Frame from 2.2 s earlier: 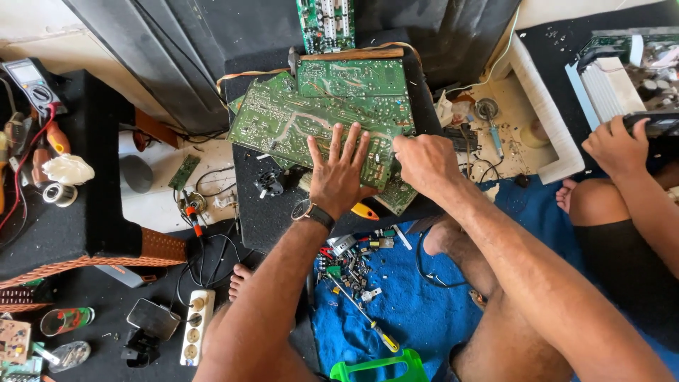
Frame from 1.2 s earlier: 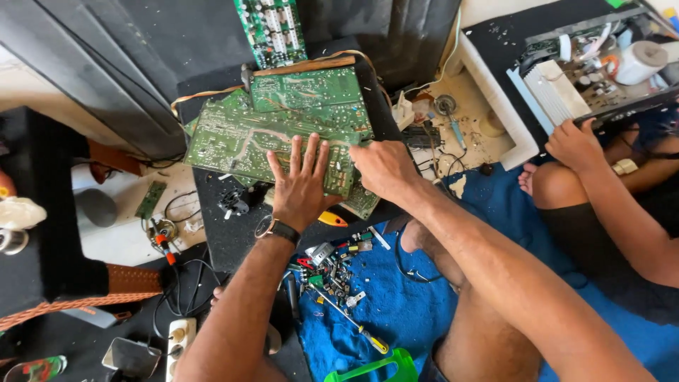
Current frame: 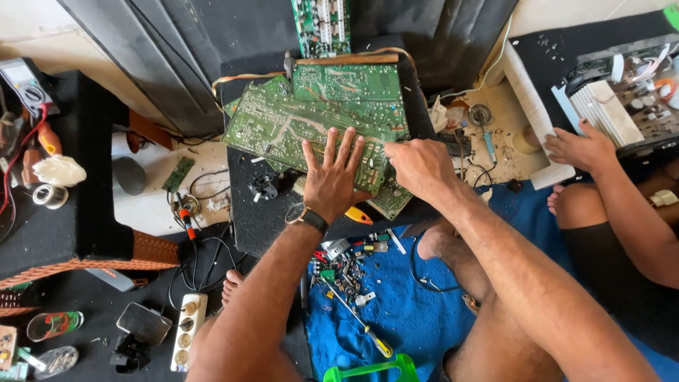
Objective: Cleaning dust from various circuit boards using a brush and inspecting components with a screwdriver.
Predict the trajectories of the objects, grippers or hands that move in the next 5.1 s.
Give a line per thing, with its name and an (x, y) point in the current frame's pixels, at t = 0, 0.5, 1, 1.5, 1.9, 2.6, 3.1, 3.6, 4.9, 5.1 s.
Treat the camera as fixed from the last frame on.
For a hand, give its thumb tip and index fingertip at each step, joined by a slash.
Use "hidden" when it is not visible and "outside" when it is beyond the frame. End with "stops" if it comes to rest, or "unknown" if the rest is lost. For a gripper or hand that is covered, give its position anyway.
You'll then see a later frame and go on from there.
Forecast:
right hand: (396, 158)/(391, 159) (397, 160)/(387, 156) (395, 163)/(391, 162) (399, 155)/(409, 158) (395, 155)/(401, 158) (399, 155)/(395, 158) (397, 158)/(393, 158) (397, 162)/(393, 165) stops

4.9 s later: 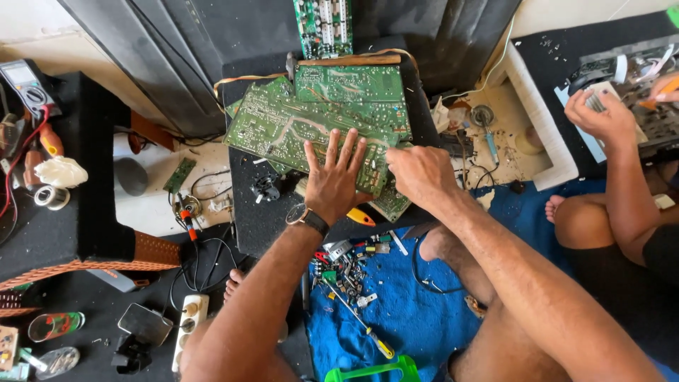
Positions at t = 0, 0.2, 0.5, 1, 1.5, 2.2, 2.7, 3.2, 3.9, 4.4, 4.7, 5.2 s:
right hand: (396, 162)/(396, 168) (396, 165)/(397, 169) (396, 166)/(395, 169) (397, 167)/(396, 168) (397, 161)/(397, 168) (398, 160)/(400, 164) (399, 166)/(399, 168) (399, 155)/(408, 161) (397, 156)/(406, 164) (391, 164)/(400, 175) (397, 155)/(408, 163) (396, 157)/(406, 165)

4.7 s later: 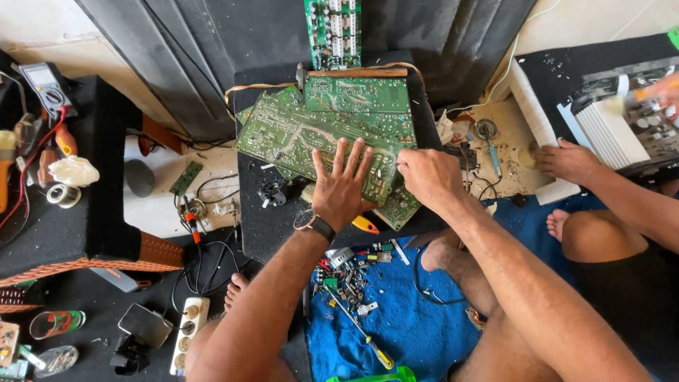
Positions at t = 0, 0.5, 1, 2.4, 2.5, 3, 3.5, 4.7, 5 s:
small metal scraper blade: (398, 163) (396, 166) (395, 166) (394, 172) (393, 174) (395, 168) (398, 168) (392, 179) (413, 157)
right hand: (403, 166)/(414, 174) (402, 168)/(411, 176) (401, 169)/(408, 175) (402, 176)/(404, 179) (403, 177)/(402, 180) (400, 174)/(406, 178) (404, 173)/(413, 179) (400, 182)/(403, 189) (422, 163)/(423, 160)

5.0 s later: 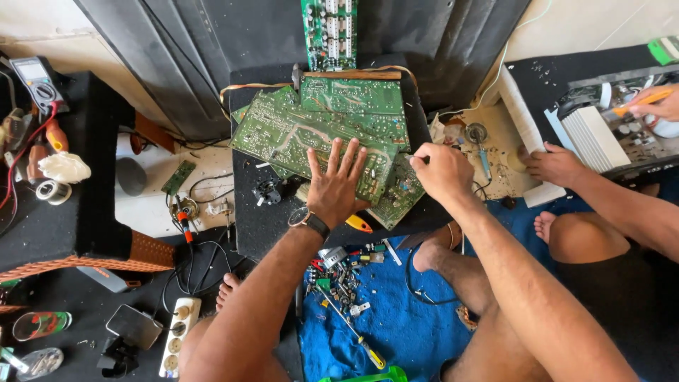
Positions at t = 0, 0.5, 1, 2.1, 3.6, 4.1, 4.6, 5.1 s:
yellow-handled paintbrush: (355, 222) (355, 222) (358, 212) (410, 170) (428, 133) (422, 136) (411, 151) (436, 164)
left hand: (371, 205)/(363, 151) (349, 228)/(351, 209) (355, 220)/(351, 207) (345, 213)/(346, 176) (345, 217)/(348, 175) (345, 217)/(347, 176) (344, 218)/(348, 177) (341, 190)/(339, 179)
right hand: (416, 162)/(417, 159) (412, 158)/(414, 150) (395, 159)/(388, 144) (405, 179)/(392, 166) (425, 141)/(417, 127) (415, 143)/(412, 130) (405, 157)/(401, 146) (428, 140)/(433, 166)

